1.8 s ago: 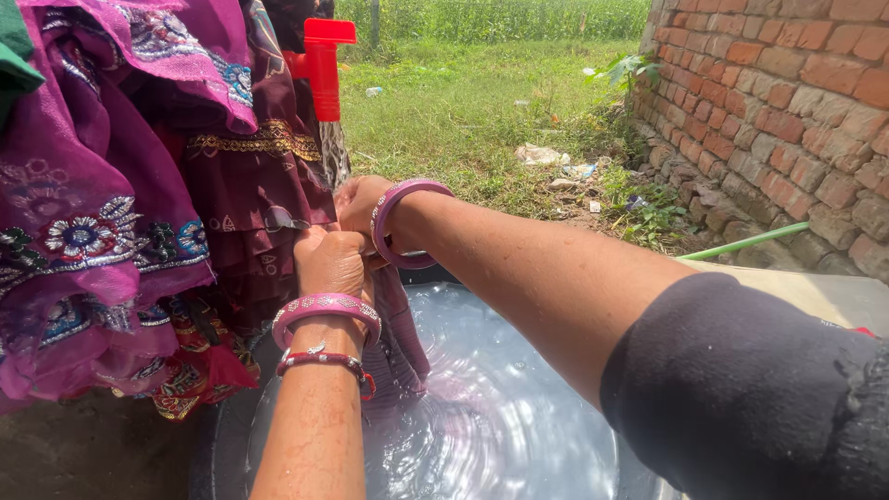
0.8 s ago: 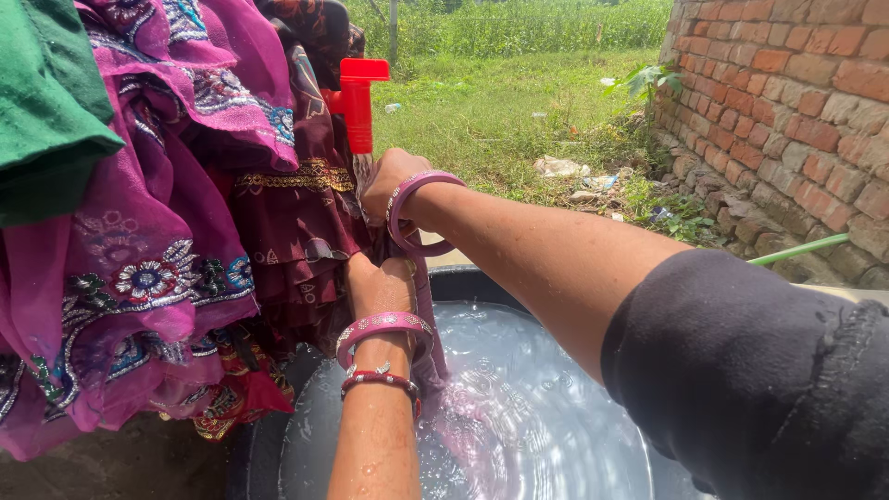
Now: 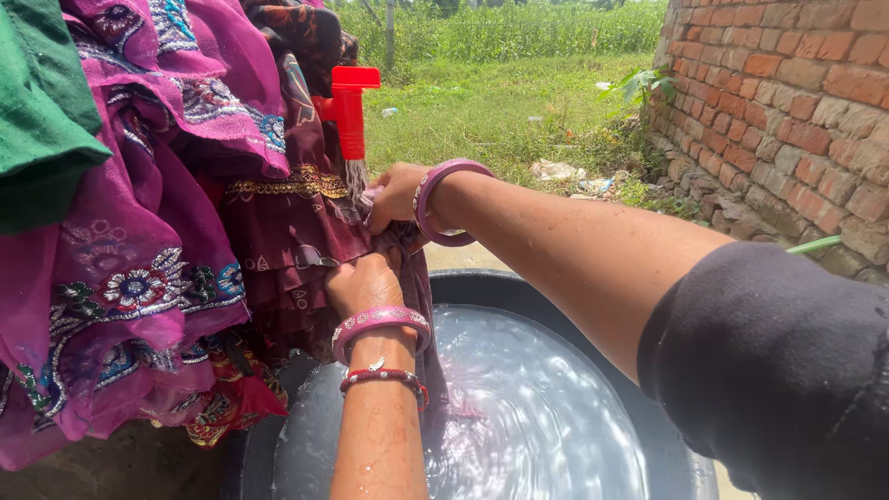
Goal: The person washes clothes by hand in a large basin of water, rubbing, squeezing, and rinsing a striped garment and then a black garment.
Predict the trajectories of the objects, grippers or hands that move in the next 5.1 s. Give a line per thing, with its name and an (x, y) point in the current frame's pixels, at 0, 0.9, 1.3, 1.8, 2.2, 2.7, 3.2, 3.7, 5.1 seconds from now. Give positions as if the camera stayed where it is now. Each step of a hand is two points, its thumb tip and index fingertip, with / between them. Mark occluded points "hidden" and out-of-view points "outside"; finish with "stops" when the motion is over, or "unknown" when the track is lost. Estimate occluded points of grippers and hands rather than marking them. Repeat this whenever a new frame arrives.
purple striped garment: (417, 292) (426, 253) (477, 213) (509, 313) (541, 403) (563, 348) (539, 320) (539, 351) (529, 405)
left hand: (382, 252)/(384, 243) (460, 254)/(407, 236) (468, 257)/(437, 276) (457, 236)/(448, 209) (511, 316)/(474, 217) (570, 276)/(490, 156) (484, 222)/(478, 202) (501, 270)/(500, 225) (519, 403)/(457, 283)
right hand: (374, 229)/(365, 215) (386, 139)/(388, 113) outside (575, 303)/(545, 191) (522, 344)/(497, 183) (547, 216)/(530, 164) (557, 251)/(532, 176) (547, 308)/(522, 220) (511, 306)/(489, 296)

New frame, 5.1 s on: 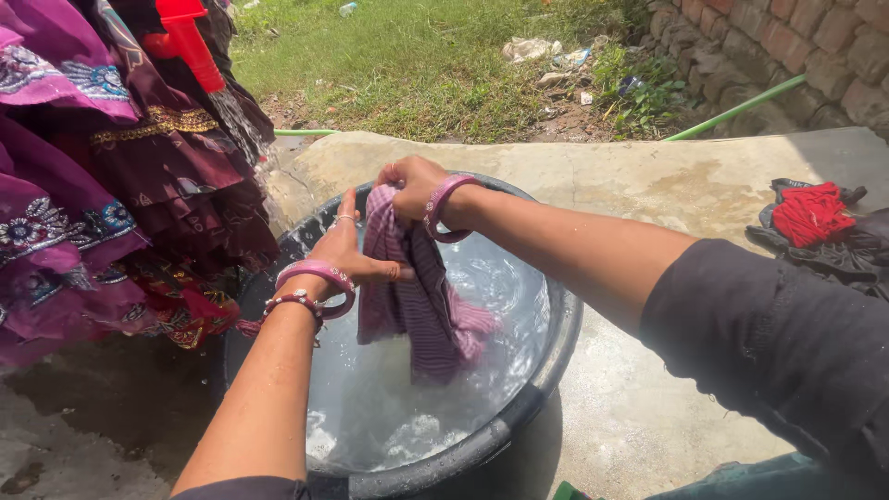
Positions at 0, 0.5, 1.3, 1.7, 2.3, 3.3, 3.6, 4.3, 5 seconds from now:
purple striped garment: (421, 289) (350, 117) (433, 231) (435, 220) (389, 129) (307, 138) (318, 146) (355, 164) (318, 156)
left hand: (406, 288)/(350, 190) (447, 183)/(272, 101) (377, 174)/(371, 157) (395, 196)/(366, 131) (432, 164)/(355, 130) (322, 126)/(332, 125) (325, 131)/(339, 130) (326, 111)/(363, 119) (150, 118)/(255, 74)
right hand: (394, 205)/(377, 198) (353, 33)/outside (402, 247)/(352, 103) (412, 224)/(366, 144) (392, 116)/(355, 41) (321, 192)/(291, 107) (326, 209)/(301, 149) (343, 227)/(325, 196) (326, 177)/(330, 197)

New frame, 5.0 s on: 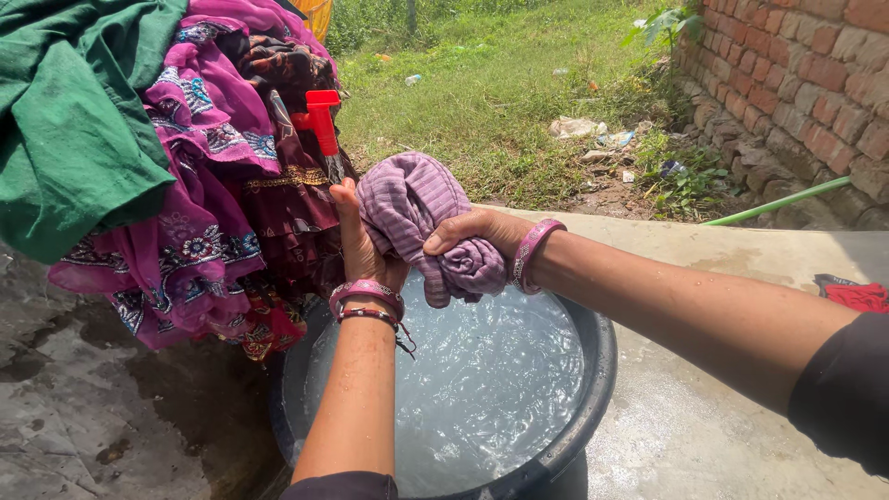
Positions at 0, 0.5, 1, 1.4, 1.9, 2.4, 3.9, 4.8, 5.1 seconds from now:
purple striped garment: (424, 222) (438, 241) (431, 250) (427, 238) (446, 209) (439, 240) (472, 138) (431, 142) (422, 180)
left hand: (320, 190)/(378, 156) (414, 183)/(416, 177) (407, 196)/(401, 209) (392, 182)/(381, 197) (344, 170)/(354, 161) (363, 193)/(364, 136) (474, 208)/(422, 143) (444, 209)/(367, 179) (415, 199)/(373, 173)
right hand: (431, 240)/(429, 254) (430, 283)/(427, 265) (439, 302)/(476, 272) (424, 290)/(460, 205) (454, 221)/(452, 233) (430, 238)/(426, 261) (454, 167)/(462, 173) (410, 169)/(402, 181) (411, 165)/(400, 203)

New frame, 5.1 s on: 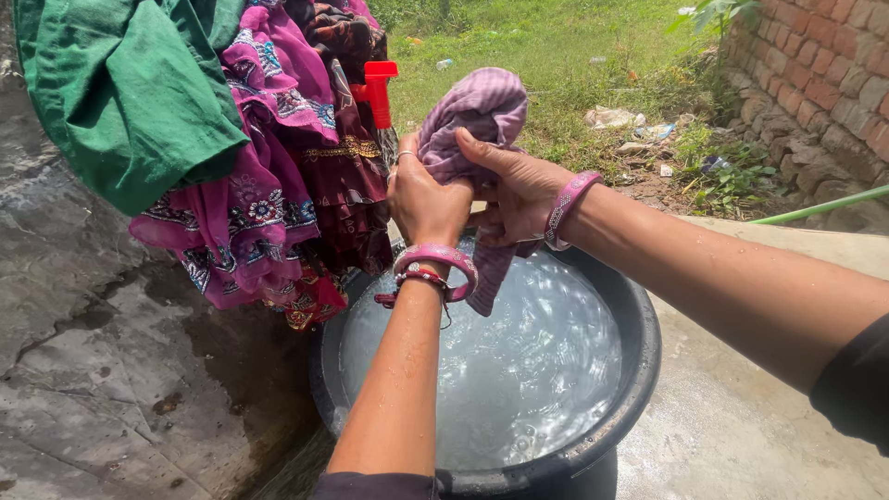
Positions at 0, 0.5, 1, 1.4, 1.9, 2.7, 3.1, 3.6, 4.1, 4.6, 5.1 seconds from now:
purple striped garment: (476, 153) (495, 162) (520, 154) (535, 159) (509, 145) (506, 154) (510, 161) (528, 148) (519, 158) (539, 165) (532, 131)
left hand: (469, 172)/(426, 145) (455, 188)/(441, 127) (505, 185)/(507, 130) (515, 186)/(552, 123) (522, 206)/(454, 144) (530, 218)/(533, 207) (534, 227)/(544, 211) (537, 200)/(442, 159) (501, 107)/(458, 84) outside outside
right hand: (469, 137)/(452, 177) (503, 113)/(465, 198) (509, 80)/(484, 106) (531, 103)/(532, 124) (486, 129)/(494, 126) (495, 161)/(474, 117) (501, 166)/(474, 123) (539, 93)/(528, 113) (541, 102)/(514, 198) (488, 106)/(479, 36) outside

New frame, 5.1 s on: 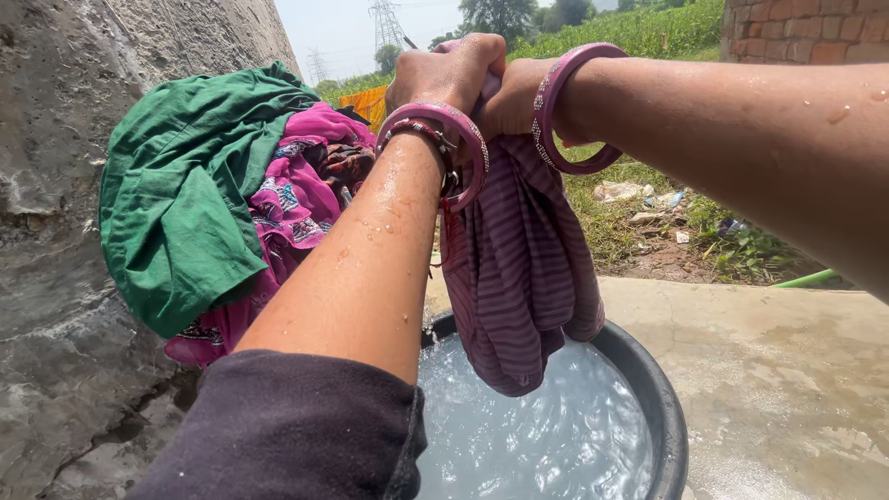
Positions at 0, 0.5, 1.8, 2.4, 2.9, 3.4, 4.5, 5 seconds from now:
purple striped garment: (514, 250) (494, 260) (71, 51) (41, 123) (21, 120) (88, 93) hidden hidden
left hand: (494, 64)/(458, 79) (463, 87)/(436, 107) outside (227, 113)/(191, 44) (220, 96)/(196, 70) (264, 106)/(255, 81) (625, 117)/(616, 92) (871, 323)/(878, 296)
right hand: (468, 149)/(479, 127) (437, 186)/(455, 156) outside (169, 18)/(211, 14) (188, 32)/(228, 58) (234, 58)/(252, 61) (649, 63)/(650, 80) outside/(884, 303)

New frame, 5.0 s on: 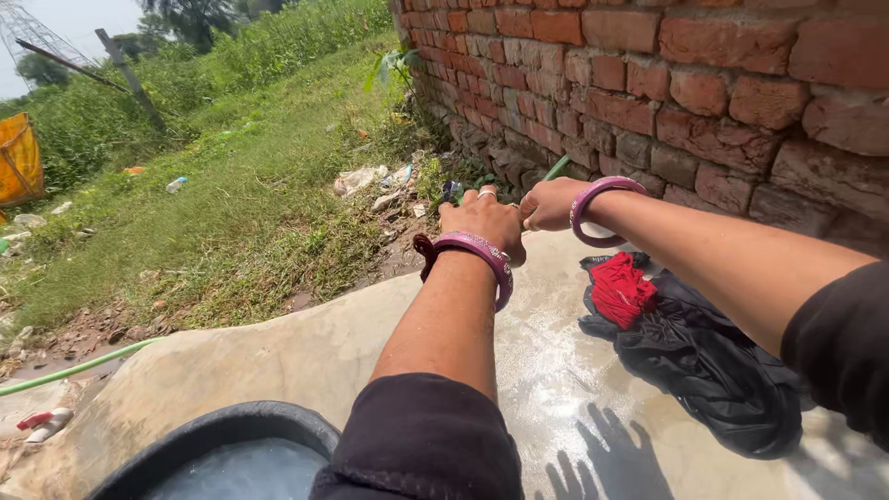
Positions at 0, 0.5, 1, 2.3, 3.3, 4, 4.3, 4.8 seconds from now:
black garment: (708, 364) (708, 364) (742, 328) (504, 313) (159, 234) outside outside (288, 491)
left hand: (508, 253)/(508, 225) (613, 293)/(613, 282) (621, 321)/(621, 290) (360, 106)/(339, 75) unknown
right hand: (533, 228)/(524, 220) (657, 308)/(653, 311) (681, 373)/(684, 363) (401, 92)/(396, 29) outside (258, 442)/(236, 406) (296, 475)/(271, 450) (309, 472)/(301, 459)

